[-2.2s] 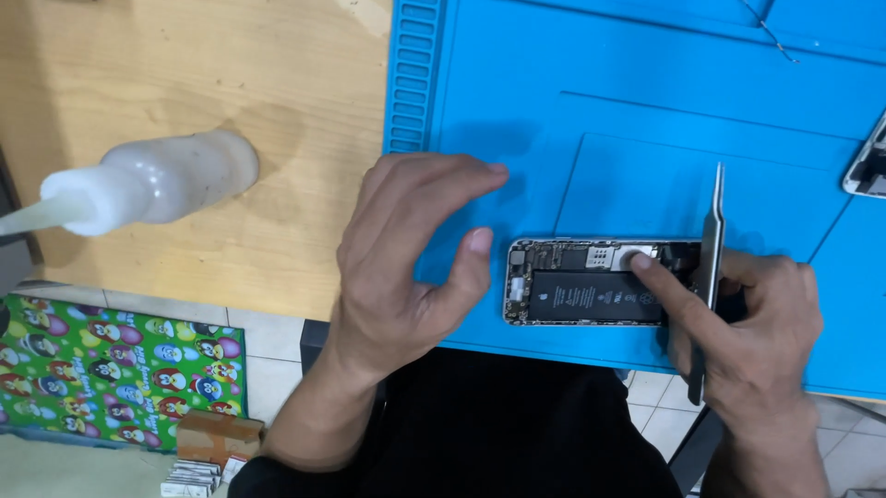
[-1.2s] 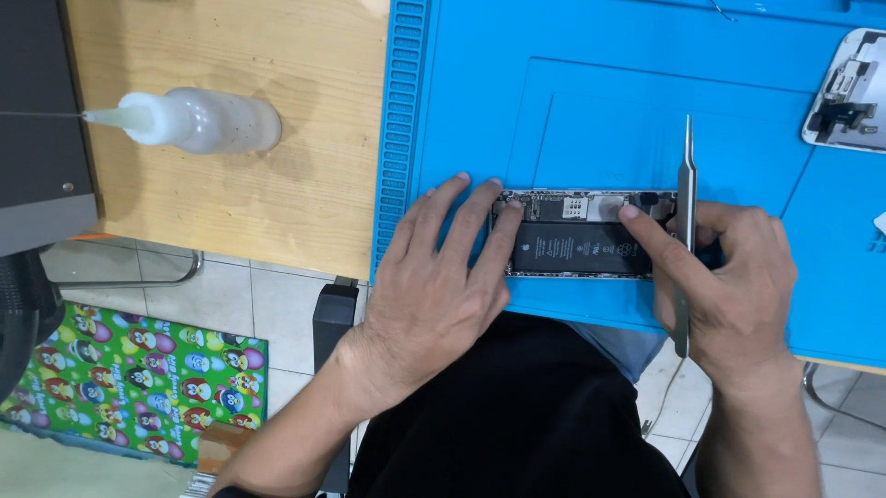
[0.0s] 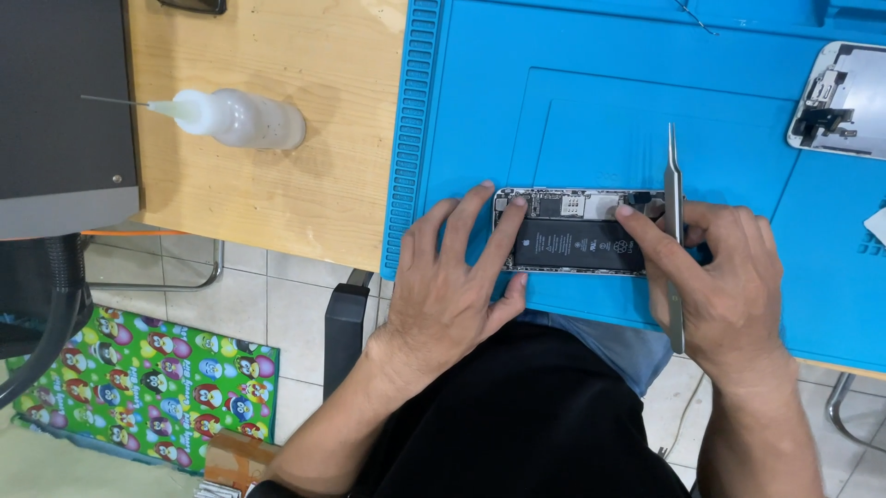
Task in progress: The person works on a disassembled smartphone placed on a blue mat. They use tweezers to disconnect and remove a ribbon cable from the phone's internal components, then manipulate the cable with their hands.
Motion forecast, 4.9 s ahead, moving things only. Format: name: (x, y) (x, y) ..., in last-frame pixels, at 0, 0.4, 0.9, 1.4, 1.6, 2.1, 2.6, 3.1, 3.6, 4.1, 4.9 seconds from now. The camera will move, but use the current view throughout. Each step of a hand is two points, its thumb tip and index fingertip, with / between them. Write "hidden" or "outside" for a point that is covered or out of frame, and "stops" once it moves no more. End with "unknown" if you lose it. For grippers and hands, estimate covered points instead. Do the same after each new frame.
opened smartphone body with battery: (584, 231) (585, 230) (583, 232) (584, 231) (584, 231) (592, 232) (588, 232) (586, 231) (581, 227) (595, 227) (603, 225)
metal tweezers: (674, 235) (675, 238) (681, 242) (684, 240) (686, 240) (795, 260) (697, 256) (655, 253) (640, 262) (674, 260) (693, 254)
left hand: (524, 267)/(517, 206) (529, 276)/(520, 203) (510, 297)/(511, 248) (507, 297)/(511, 258) (507, 300)/(510, 259) (507, 290)/(513, 256) (508, 276)/(504, 243) (507, 265)/(504, 235) (506, 264)/(503, 235) (609, 234)/(635, 194) (604, 243)/(640, 191)
right hand: (649, 233)/(628, 210) (653, 235)/(631, 215) (657, 234)/(636, 215) (662, 237)/(642, 212) (663, 237)/(646, 212) (755, 282)/(786, 212) (661, 266)/(655, 235) (630, 246)/(632, 241) (610, 282)/(631, 266) (628, 275)/(644, 255) (635, 275)/(654, 248)

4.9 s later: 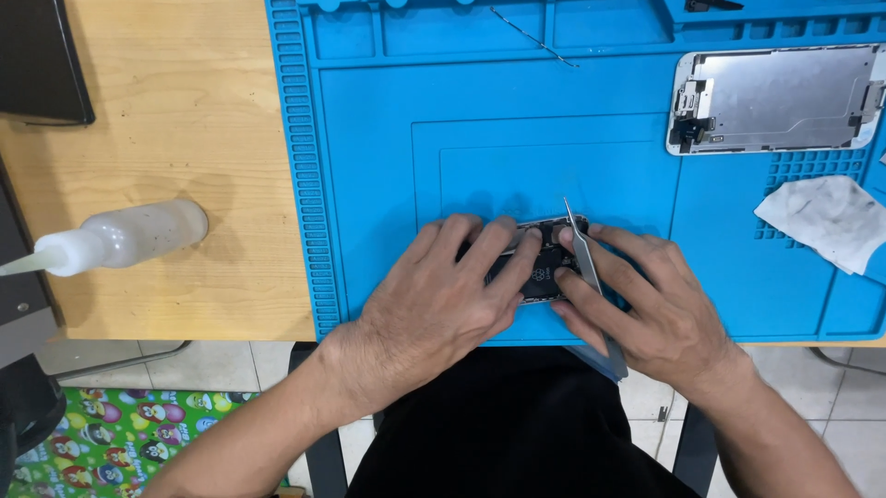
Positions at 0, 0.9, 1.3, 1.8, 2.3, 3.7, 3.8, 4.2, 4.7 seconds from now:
metal tweezers: (592, 282) (584, 282) (583, 285) (712, 309) (706, 288) (630, 285) stops
phone logic board: (493, 241) (493, 241) (493, 241) (493, 241) (493, 241) (493, 241) (493, 241) (493, 241) (512, 236)
left hand: (514, 281)/(531, 231) (513, 287)/(532, 234) (509, 288)/(531, 228) (513, 289)/(547, 235) (514, 329)/(522, 238) (434, 299)/(431, 280) (435, 294)/(428, 276) (424, 292)/(416, 270) (435, 291)/(428, 288)
right hand: (550, 305)/(560, 278) (549, 302)/(555, 277) (549, 300)/(552, 276) (664, 306)/(674, 232) (642, 257)/(656, 226) (595, 265)/(589, 246) (577, 250)/(569, 233) (574, 249)/(566, 233) (579, 243)/(565, 217)

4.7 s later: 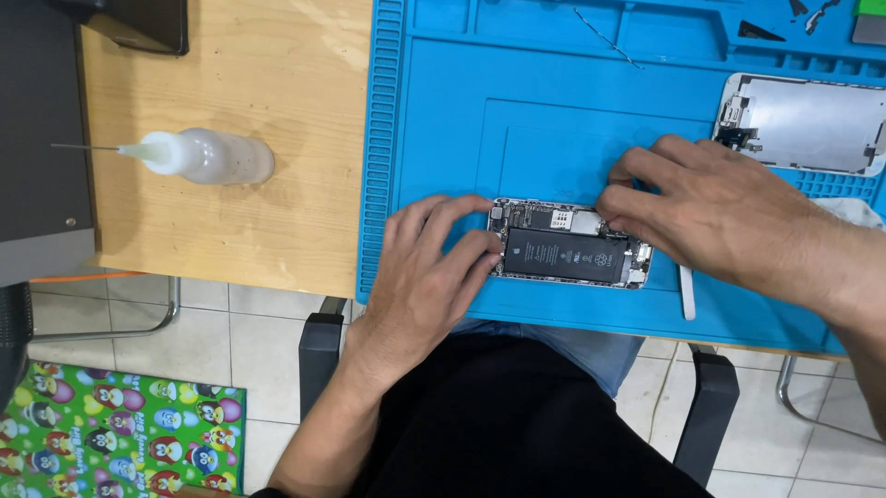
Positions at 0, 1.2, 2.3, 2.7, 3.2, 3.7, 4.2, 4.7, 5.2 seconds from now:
phone logic board: (561, 220) (565, 220) (571, 222) (565, 220) (560, 220) (558, 218) (559, 218) (569, 222) outside
left hand: (498, 251)/(493, 247) (502, 264)/(499, 263) (515, 212)/(513, 216) (509, 208)/(515, 210) (508, 198)/(509, 203) (490, 206)/(490, 177) (487, 216)/(486, 191) (545, 230)/(550, 213) (571, 293)/(597, 219)
right hand: (623, 232)/(612, 208) (654, 220)/(649, 182) (597, 243)/(607, 218) (573, 230)/(585, 209) (566, 232)/(573, 208) (566, 230)/(571, 208) (568, 230)/(579, 204) (565, 251)/(574, 210) (864, 223)/(857, 199)

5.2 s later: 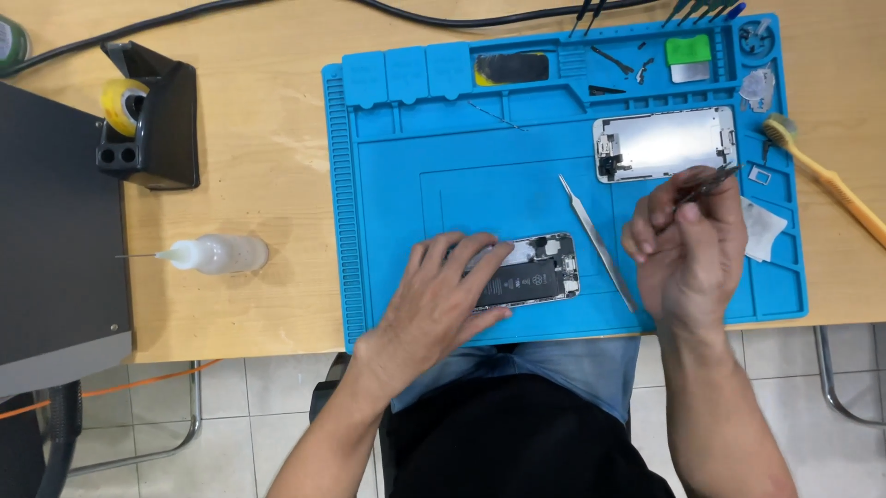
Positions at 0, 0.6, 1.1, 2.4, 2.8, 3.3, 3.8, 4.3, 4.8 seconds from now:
opened smartphone body with battery: (515, 273) (423, 224) stops
phone logic board: (703, 185) (620, 283) (462, 234) (515, 261) (513, 271) (513, 274) (512, 271) (513, 268) (509, 261)
white desk drawer: hidden hidden (789, 315) (875, 323) (870, 401) (865, 403) (861, 401) (833, 342) hidden
thin antenna cable: (496, 118) (496, 118) (496, 118) (496, 118) (496, 118) (496, 118) (496, 118) (496, 118) (512, 126)
left hand: (511, 309)/(508, 244) (618, 316)/(617, 278) (469, 266)/(462, 266) (508, 298)/(505, 270) (505, 298)/(497, 266) (505, 297)/(499, 270) (506, 297)/(500, 266) (505, 284)/(510, 254) (503, 140)/(519, 126)
right hand: (678, 204)/(672, 189) (639, 285)/(587, 259) (863, 306)/(804, 293) (772, 318)/(749, 295) (789, 387)/(762, 363) (790, 394)/(770, 375) outside outside unknown

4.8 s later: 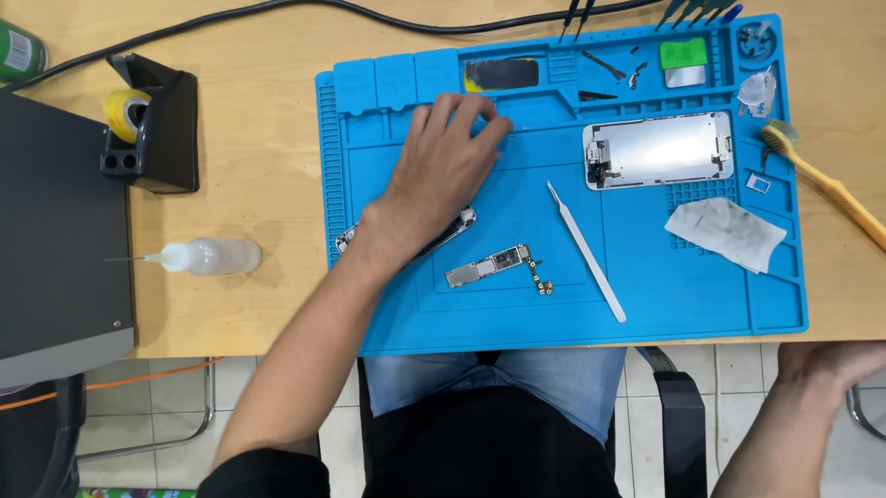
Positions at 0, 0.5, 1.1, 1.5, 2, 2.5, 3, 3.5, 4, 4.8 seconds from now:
phone logic board: (486, 267) (486, 267) (486, 267) (486, 267) (486, 267) (486, 267) (492, 244) (501, 228) stops
thin antenna cable: (498, 131) (512, 139) (517, 230) (522, 337) (505, 345) (514, 336) hidden hidden hidden hidden
left hand: (487, 143)/(501, 130) (497, 115)/(506, 115) (550, 252)/(551, 266) (516, 303)/(514, 316) (515, 323)/(504, 332) (516, 331)/(508, 338) (501, 253)/(496, 260) (508, 231)/(504, 243) stops

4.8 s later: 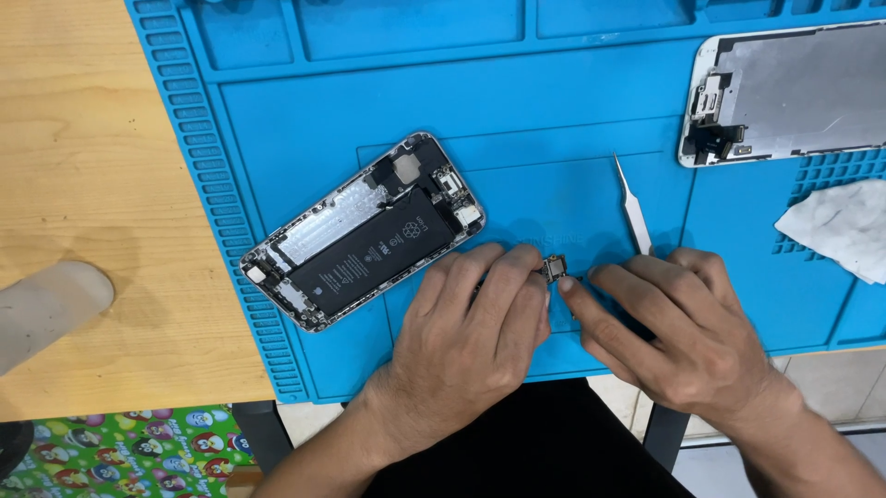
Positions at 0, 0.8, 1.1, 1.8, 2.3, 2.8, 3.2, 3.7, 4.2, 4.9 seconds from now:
phone logic board: (540, 271) (541, 281) (540, 284) (538, 350) outside outside outside outside outside outside
left hand: (551, 286)/(534, 283) (542, 284)/(529, 296) (542, 290)/(530, 301) (517, 293)/(521, 294) outside outside outside outside outside outside
right hand: (573, 318)/(567, 289) (574, 302)/(562, 290) (581, 298)/(552, 288) (673, 302)/(666, 270) outside outside outside outside outside outside

